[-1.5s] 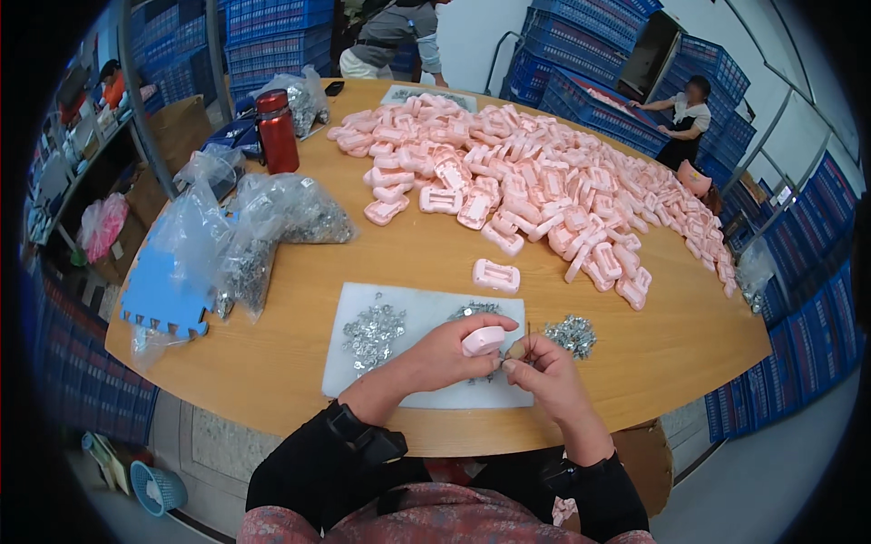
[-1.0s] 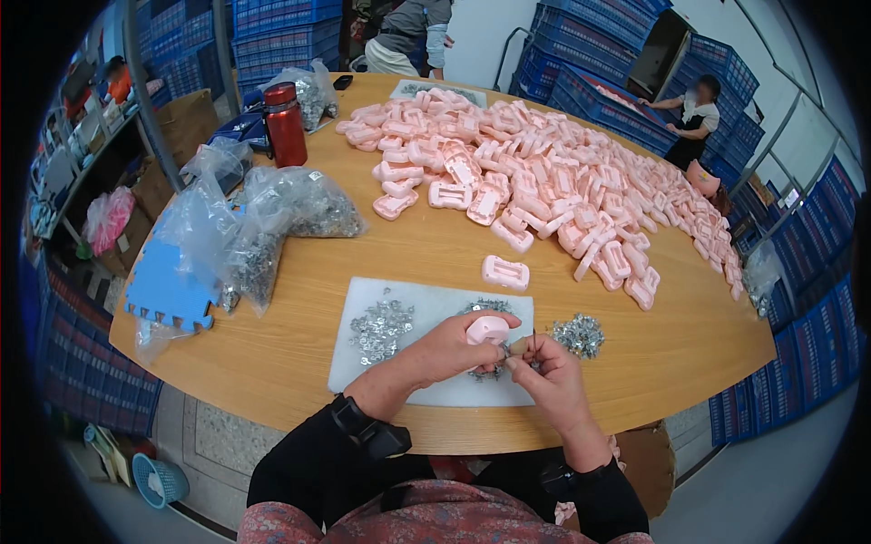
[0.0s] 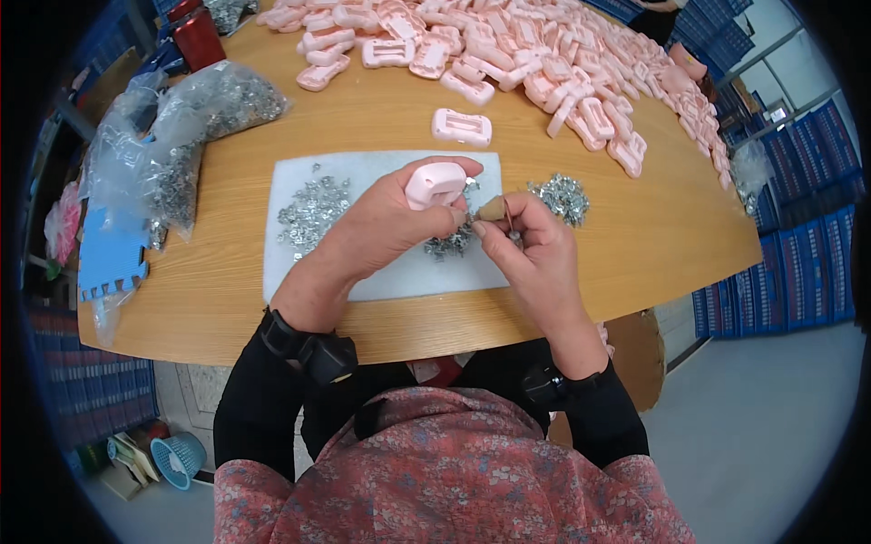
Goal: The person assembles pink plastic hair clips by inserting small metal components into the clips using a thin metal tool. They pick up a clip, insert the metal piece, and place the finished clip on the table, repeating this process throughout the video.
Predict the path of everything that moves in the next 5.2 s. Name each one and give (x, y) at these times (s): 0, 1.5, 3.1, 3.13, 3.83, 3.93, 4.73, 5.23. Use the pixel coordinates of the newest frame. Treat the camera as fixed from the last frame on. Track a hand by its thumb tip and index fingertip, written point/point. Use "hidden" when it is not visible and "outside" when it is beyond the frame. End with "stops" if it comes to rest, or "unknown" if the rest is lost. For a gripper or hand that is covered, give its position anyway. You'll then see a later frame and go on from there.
pink plastic shell: (435, 186) (430, 192) (475, 242) (476, 244) (468, 252) (469, 254) (450, 266) (442, 292)
thin metal tool: (510, 222) (515, 207) (548, 249) (549, 249) (537, 239) (533, 241) (525, 253) (519, 262)
small metal contact piece: (471, 219) (469, 223) (512, 255) (512, 253) (505, 267) (505, 269) (548, 247) (479, 259)
left hand: (457, 220)/(476, 173) (459, 210)/(471, 182) (518, 258)/(513, 222) (517, 259)/(511, 222) (509, 278)/(503, 233) (510, 281)/(504, 235) (425, 213)/(481, 226) (407, 233)/(476, 241)
right hand: (478, 229)/(486, 218) (481, 227)/(482, 219) (521, 262)/(519, 254) (521, 261)/(519, 254) (515, 267)/(511, 271) (515, 268)/(508, 271) (556, 250)/(553, 242) (491, 264)/(489, 256)

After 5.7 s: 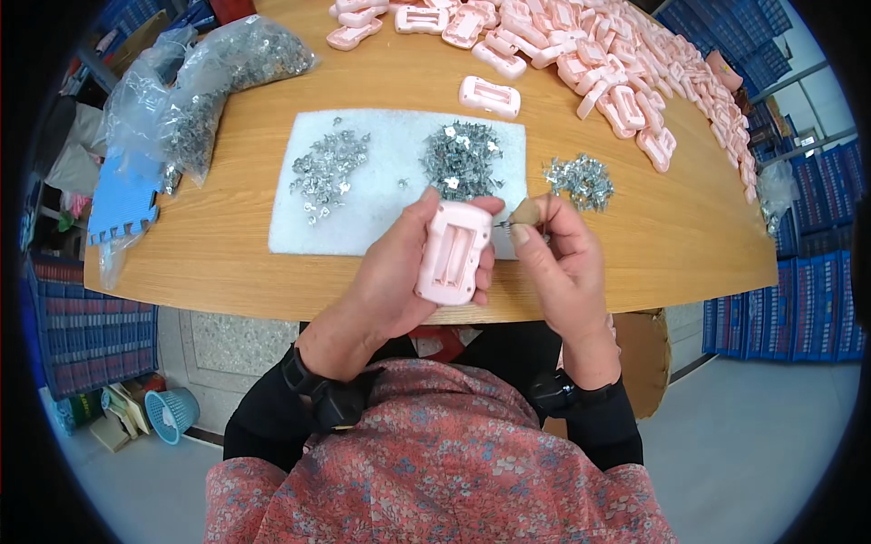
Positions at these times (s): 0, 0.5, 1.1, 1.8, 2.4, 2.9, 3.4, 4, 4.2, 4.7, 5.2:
pink plastic shell: (453, 253) (478, 208) (467, 244) (464, 266) (471, 268) (471, 276) (486, 285) (442, 267) (446, 276) (399, 255) (360, 258)
thin metal tool: (546, 222) (560, 234) (575, 248) (530, 248) (539, 254) (525, 235) (528, 240) (527, 250) (526, 242) (588, 233) (586, 207)
small metal contact piece: (504, 224) hidden hidden (493, 245) (500, 244) hidden hidden (473, 257) (477, 256) hidden hidden
left hand: (427, 189)/(499, 203) (418, 152)/(477, 139) (475, 195)/(510, 199) (454, 214)/(504, 218) (465, 219)/(502, 221) (470, 221)/(501, 222) (484, 261)/(493, 237) (447, 234)/(498, 243) (450, 234)/(494, 251) (398, 219)/(433, 205) (353, 243)/(381, 209)
right hand: (516, 234)/(512, 222) (506, 266)/(494, 255) (552, 266)/(550, 255) (505, 251)/(507, 236) (508, 244)/(514, 228) (500, 249)/(492, 243) (503, 252)/(501, 242) (488, 258)/(494, 235) (488, 261)/(493, 255) (557, 231)/(561, 227) (559, 206)/(562, 196)

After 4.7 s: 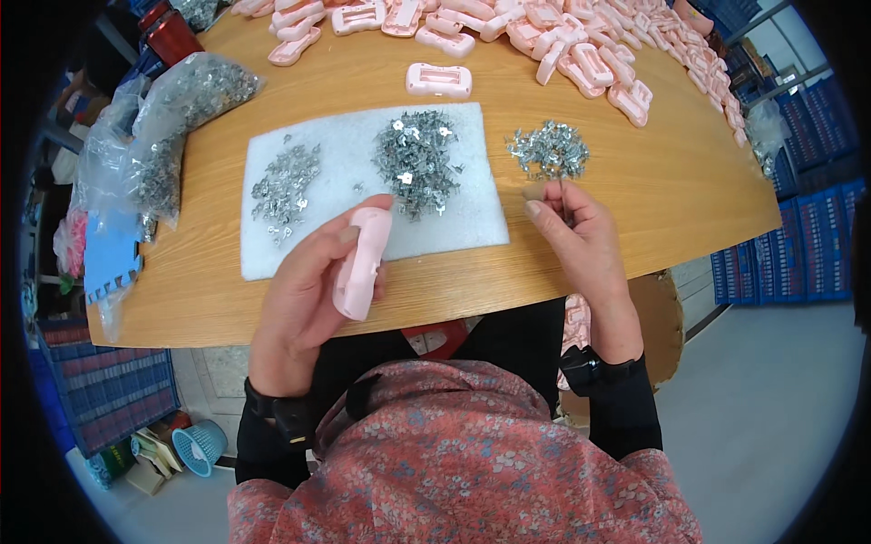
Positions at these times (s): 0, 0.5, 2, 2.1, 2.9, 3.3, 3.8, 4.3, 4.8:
pink plastic shell: (361, 264) (321, 275) (349, 239) (350, 241) (377, 261) (393, 273) (400, 288) (363, 290) (376, 289)
thin metal tool: (563, 204) (558, 177) (425, 194) (426, 196) (436, 235) (443, 194) (445, 213) (442, 222) (458, 227)
small metal contact piece: hidden hidden (390, 231) (391, 232) (386, 234) (388, 241) (390, 250) (392, 259) (408, 263)
left hand: (349, 229)/(390, 205) (308, 262)/(336, 220) (372, 236)/(366, 187) (373, 235)/(369, 188) (340, 216)/(396, 211) (372, 237)/(392, 214) (386, 253)/(407, 249) (365, 251)/(404, 260) (375, 249)/(425, 253)
right hand: (529, 208)/(534, 203) (528, 180)/(530, 169) (400, 229)/(416, 227) (401, 229)/(416, 228) (402, 234)/(399, 219) (405, 228)/(408, 230) (406, 240)/(406, 228) (401, 257)/(407, 251) (422, 257)/(426, 243)

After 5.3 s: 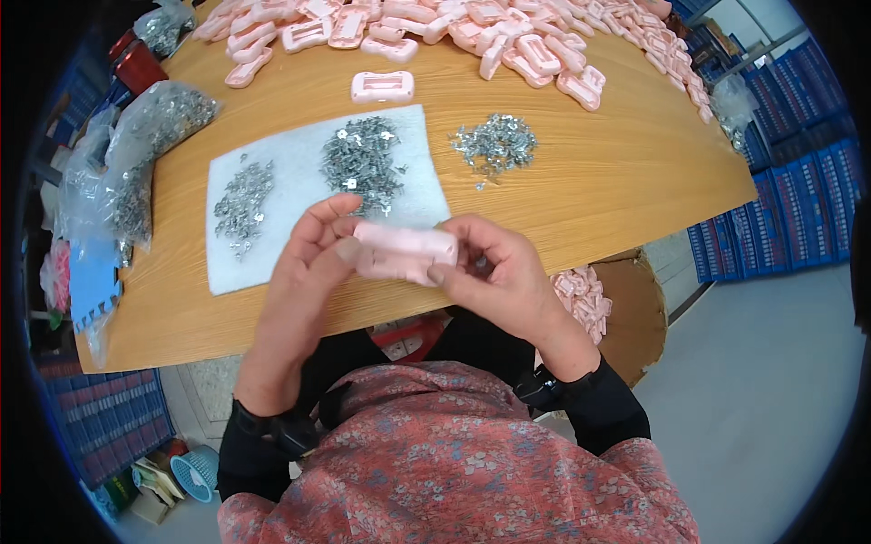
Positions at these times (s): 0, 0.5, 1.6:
pink plastic shell: (404, 254) (388, 292) (389, 238)
thin metal tool: (479, 261) (534, 195) hidden
left hand: (357, 240)/(366, 205) (383, 268)/(417, 246) (417, 252)/(415, 201)
right hand: (428, 282)/(428, 255) (511, 192)/(519, 185) (451, 254)/(463, 243)

